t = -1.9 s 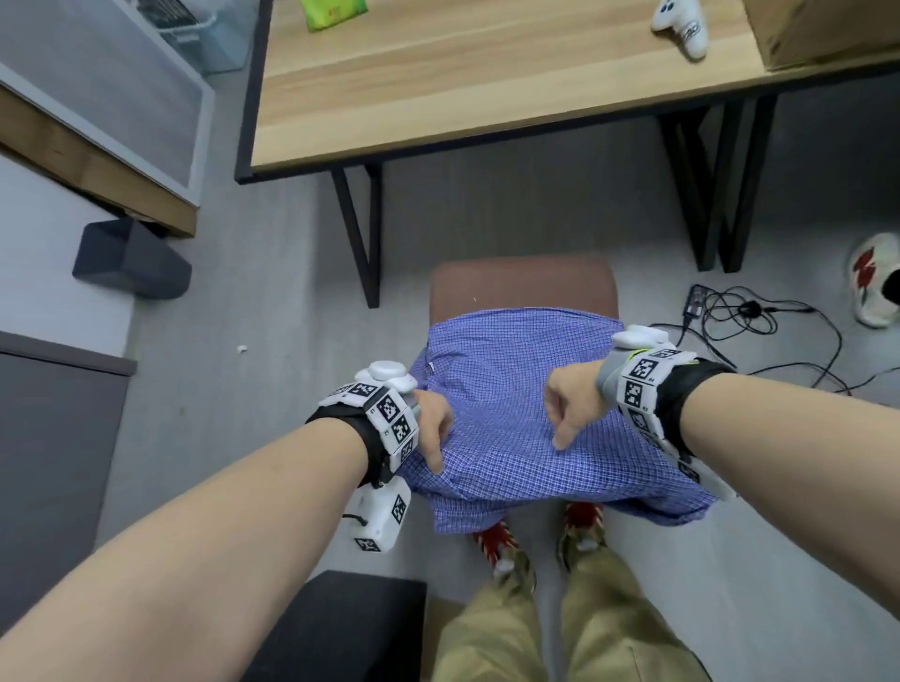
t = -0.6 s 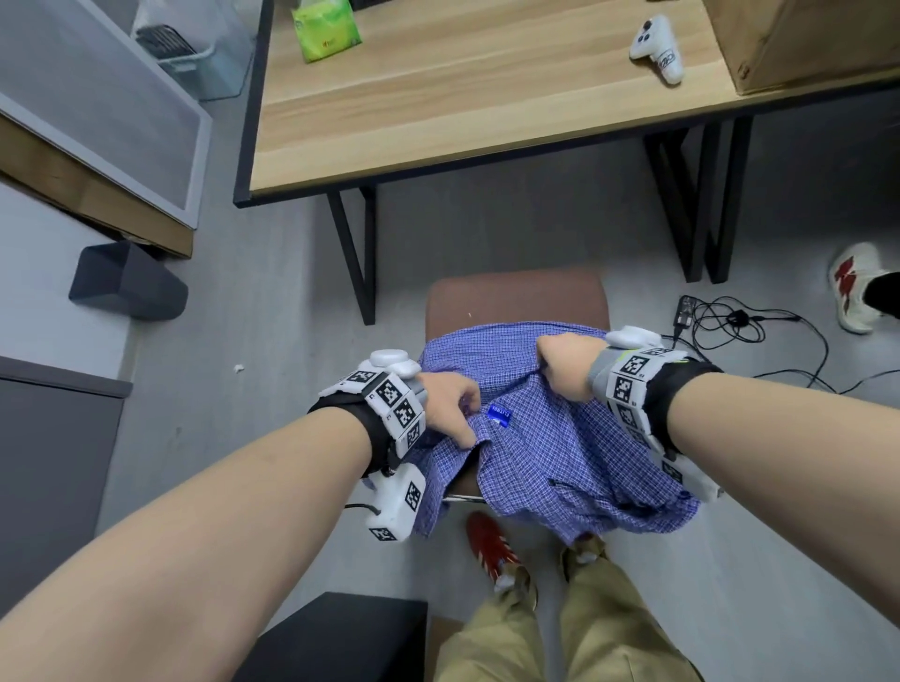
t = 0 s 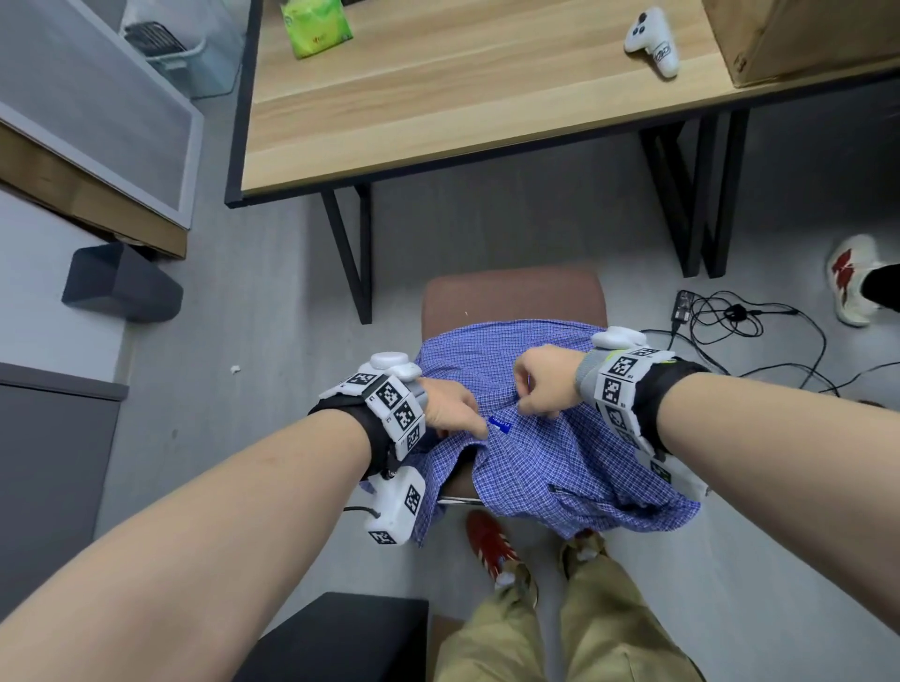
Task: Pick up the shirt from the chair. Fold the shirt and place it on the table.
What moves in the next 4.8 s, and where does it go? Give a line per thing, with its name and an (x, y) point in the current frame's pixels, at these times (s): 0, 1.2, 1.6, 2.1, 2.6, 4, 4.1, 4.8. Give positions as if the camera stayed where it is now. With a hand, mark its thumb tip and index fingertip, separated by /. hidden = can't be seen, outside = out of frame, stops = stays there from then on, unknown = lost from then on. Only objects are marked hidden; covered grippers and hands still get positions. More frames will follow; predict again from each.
blue checked shirt: (541, 439) (575, 422) (519, 315) (496, 289) (501, 245) (442, 208) (452, 211) outside
left hand: (488, 437)/(471, 432) (493, 350)/(462, 346) (484, 279)/(435, 295) (363, 325)/(361, 312) (304, 219)/(306, 237) (467, 120)/(485, 86) (461, 115)/(472, 116) outside
right hand: (521, 406)/(526, 399) (570, 379)/(556, 368) (542, 238)/(560, 248) (589, 243)/(586, 257) (613, 166)/(618, 156) (454, 99)/(472, 32) (454, 99)/(464, 62) (455, 230)/(450, 178)

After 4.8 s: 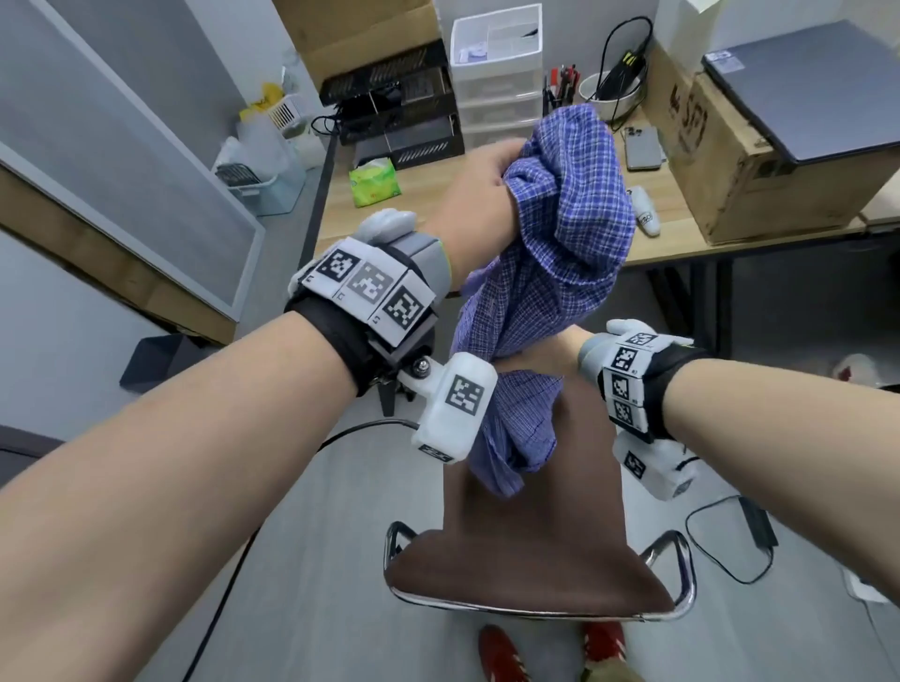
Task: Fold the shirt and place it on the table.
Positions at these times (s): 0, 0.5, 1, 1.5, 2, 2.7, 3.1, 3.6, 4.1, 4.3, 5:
blue checked shirt: (534, 288) (505, 326) (463, 349) (488, 410) (515, 398) (501, 386) (488, 383) (466, 364) (451, 317) (470, 285) (507, 193)
left hand: (547, 190)/(564, 178) (482, 166)/(497, 156) (396, 194)/(401, 201) (389, 320)/(374, 314) (463, 386)/(486, 292) (474, 337)/(461, 336) (455, 312)/(462, 317) (450, 286)/(462, 265) (405, 248)/(412, 241) (407, 261)/(401, 228) (445, 206)/(446, 196)
right hand: (482, 369)/(479, 326) (489, 434)/(486, 396) (501, 477)/(492, 448) (500, 423)/(485, 407) (481, 323)/(482, 327) (462, 298)/(472, 297) (487, 381)/(478, 328) (460, 372)/(456, 337) (488, 363)/(483, 335) (520, 310)/(507, 283) (528, 196)/(530, 172)

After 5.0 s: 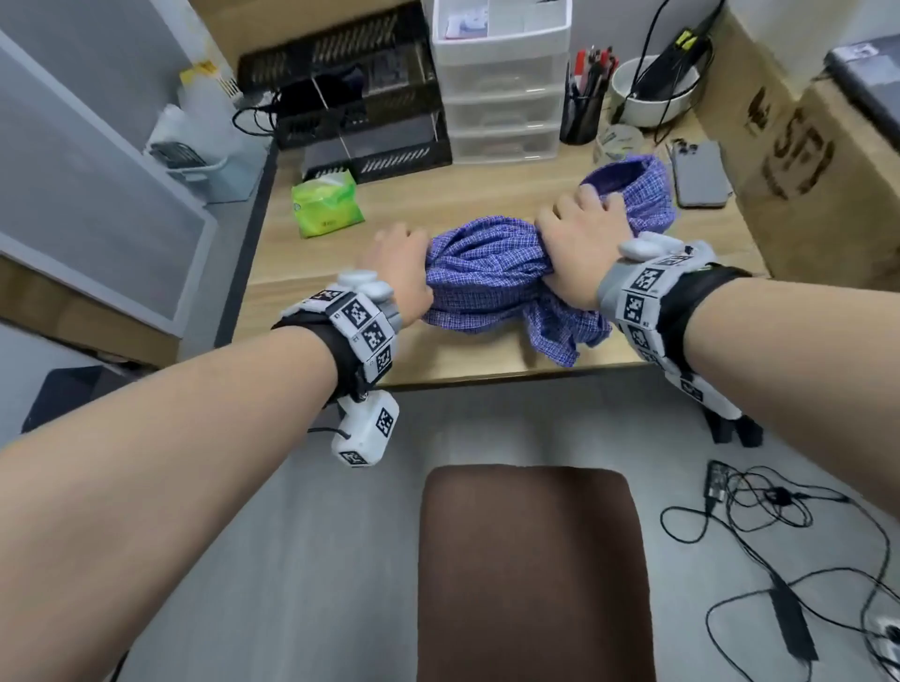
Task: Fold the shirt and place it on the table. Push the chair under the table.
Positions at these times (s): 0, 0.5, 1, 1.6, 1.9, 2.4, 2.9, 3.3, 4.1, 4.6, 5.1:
blue checked shirt: (517, 267) (518, 287) (498, 267) stops
brown chair with chrome frame: (534, 598) (534, 598) (534, 598) (534, 598) (534, 598) (534, 598) (532, 580) (523, 507) (520, 434) (519, 425) (514, 419)
left hand: (418, 285)/(421, 267) (419, 309)/(420, 310) (412, 325)/(412, 300) (392, 491)/(382, 453) outside/(348, 647) outside outside (405, 609)/(365, 615) (428, 406)/(369, 410) (428, 390)/(386, 403) (419, 387)/(391, 400)
right hand: (552, 275)/(556, 236) (552, 301)/(550, 285) (521, 299)/(528, 257) (577, 447)/(584, 413) (607, 681)/(612, 645) outside outside (659, 606)/(720, 600) (614, 371)/(672, 385) (614, 354)/(680, 364) (609, 348)/(669, 357)

